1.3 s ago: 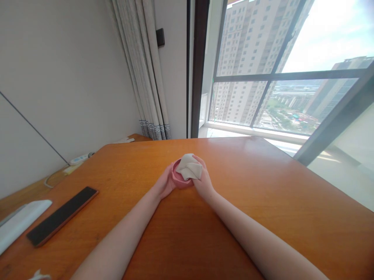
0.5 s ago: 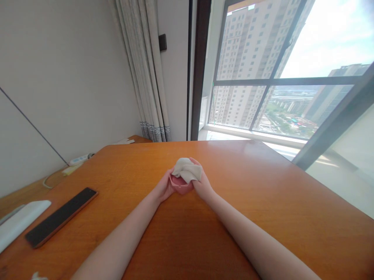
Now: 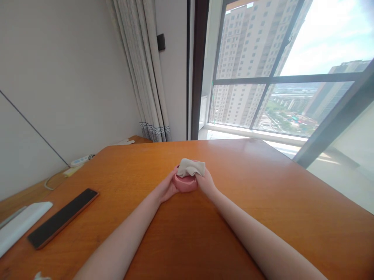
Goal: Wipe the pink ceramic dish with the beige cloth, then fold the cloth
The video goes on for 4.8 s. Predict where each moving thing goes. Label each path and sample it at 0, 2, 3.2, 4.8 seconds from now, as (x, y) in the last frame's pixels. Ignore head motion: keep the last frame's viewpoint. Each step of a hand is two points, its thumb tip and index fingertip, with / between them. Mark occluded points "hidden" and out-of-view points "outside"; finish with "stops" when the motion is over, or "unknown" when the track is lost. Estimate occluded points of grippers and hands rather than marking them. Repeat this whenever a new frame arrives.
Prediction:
pink ceramic dish: (185, 180) (182, 170) (178, 169) (185, 180)
left hand: (179, 170)/(186, 165) (179, 168)/(176, 162) (175, 165)/(178, 161) (181, 170)/(185, 166)
right hand: (193, 169)/(192, 161) (195, 168)/(194, 157) (187, 175)/(190, 159) (193, 169)/(190, 157)

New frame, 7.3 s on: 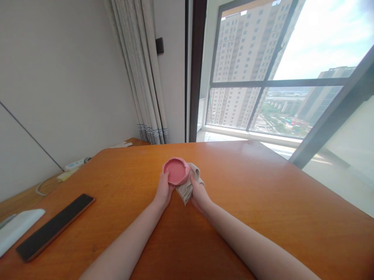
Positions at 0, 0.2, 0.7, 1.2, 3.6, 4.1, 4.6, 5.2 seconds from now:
pink ceramic dish: (176, 171) (183, 174) (181, 176) (178, 175) (196, 176) (246, 167) stops
beige cloth: (189, 186) (199, 178) (192, 186) (190, 188) (192, 200) (190, 192) (191, 190) (179, 176)
left hand: (170, 170)/(171, 166) (178, 174)/(172, 167) (172, 172)/(173, 168) (173, 171)/(171, 166) (186, 176)/(185, 172) (196, 204)/(200, 194) (189, 189)/(193, 190) (148, 172)/(142, 167)
right hand: (190, 171)/(188, 168) (196, 170)/(194, 167) (193, 171)/(190, 170) (190, 172)/(186, 170) (201, 170)/(198, 166) (258, 163)/(255, 163) (255, 160)/(266, 152) (190, 189)/(188, 178)

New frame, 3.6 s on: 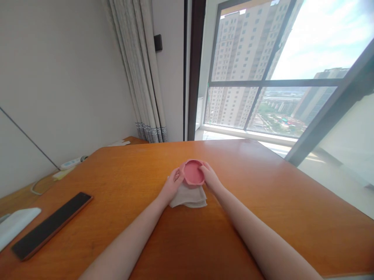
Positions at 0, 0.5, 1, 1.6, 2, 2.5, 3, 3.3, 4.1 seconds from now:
pink ceramic dish: (194, 173) (242, 164) stops
beige cloth: (189, 196) (188, 188) (189, 187) (177, 173) (178, 174) (181, 178) (181, 183) (182, 182) (169, 178)
left hand: (184, 173)/(183, 169) (194, 200)/(197, 191) (186, 185)/(191, 187) (145, 169)/(139, 164) (182, 185)/(183, 177) (174, 177)/(173, 173) (163, 175)/(162, 170) (166, 183)/(161, 187) (144, 179)/(142, 167)
right hand: (199, 167)/(195, 163) (254, 160)/(251, 160) (251, 158)/(262, 149) (188, 185)/(186, 175) (193, 184)/(190, 183) (192, 179)/(194, 173) (195, 174)/(203, 166) unknown

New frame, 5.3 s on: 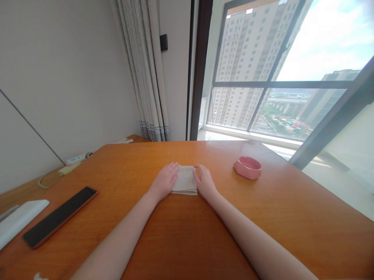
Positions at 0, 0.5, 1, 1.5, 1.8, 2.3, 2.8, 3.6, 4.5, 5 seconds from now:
pink ceramic dish: (248, 167) (248, 167) (248, 167) (248, 167) (248, 167) (248, 167) (248, 167) (248, 167) (193, 175) (128, 163)
beige cloth: (184, 180) (205, 184) (269, 197) (282, 198) stops
left hand: (178, 177)/(180, 168) (179, 184)/(179, 175) (177, 185)/(179, 175) (178, 185)/(179, 176) (181, 178)/(183, 174) (184, 179)/(184, 183) (184, 179)/(185, 182) (184, 180)/(186, 182) (190, 190)/(189, 187) (135, 173)/(131, 169)
right hand: (195, 172)/(193, 168) (193, 188)/(197, 177) (267, 201)/(259, 188) (203, 179)/(201, 164) (184, 179)/(181, 166) (186, 179)/(182, 178) (186, 179)/(182, 178) (241, 158)/(241, 153) (190, 190)/(193, 191) (250, 175)/(248, 170)

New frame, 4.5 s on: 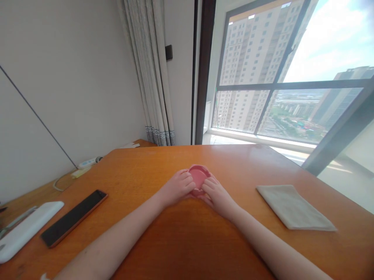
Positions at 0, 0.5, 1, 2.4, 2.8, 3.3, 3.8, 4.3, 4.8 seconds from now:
pink ceramic dish: (199, 180) (136, 168) (123, 174) stops
beige cloth: (293, 206) (293, 206) (270, 205) (112, 208) stops
left hand: (196, 196)/(195, 192) (142, 177)/(138, 173) (131, 180)/(126, 174) (132, 197)/(134, 197) (191, 177)/(193, 177) (191, 178)/(194, 177) (191, 177)/(194, 177) (154, 166)/(155, 162) (135, 174)/(130, 174)
right hand: (197, 195)/(199, 196) (258, 181)/(257, 175) (265, 197)/(263, 191) (204, 181)/(199, 177) (196, 177)/(190, 170) (192, 175)/(189, 175) (192, 175)/(189, 176) stops

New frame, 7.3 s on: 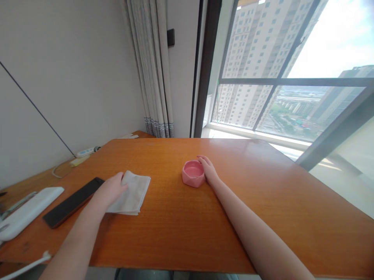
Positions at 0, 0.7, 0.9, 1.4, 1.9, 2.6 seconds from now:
pink ceramic dish: (193, 173) (193, 173) (193, 176) (189, 166) (185, 163) (187, 161)
beige cloth: (129, 193) (208, 147) (203, 154) (191, 171) stops
left hand: (132, 181)/(130, 178) (182, 156)/(178, 156) (186, 167)/(182, 163) (186, 166)/(183, 161) (184, 168)/(180, 156) (188, 168)/(181, 160)
right hand: (201, 158)/(198, 156) (207, 148)/(204, 145) unknown

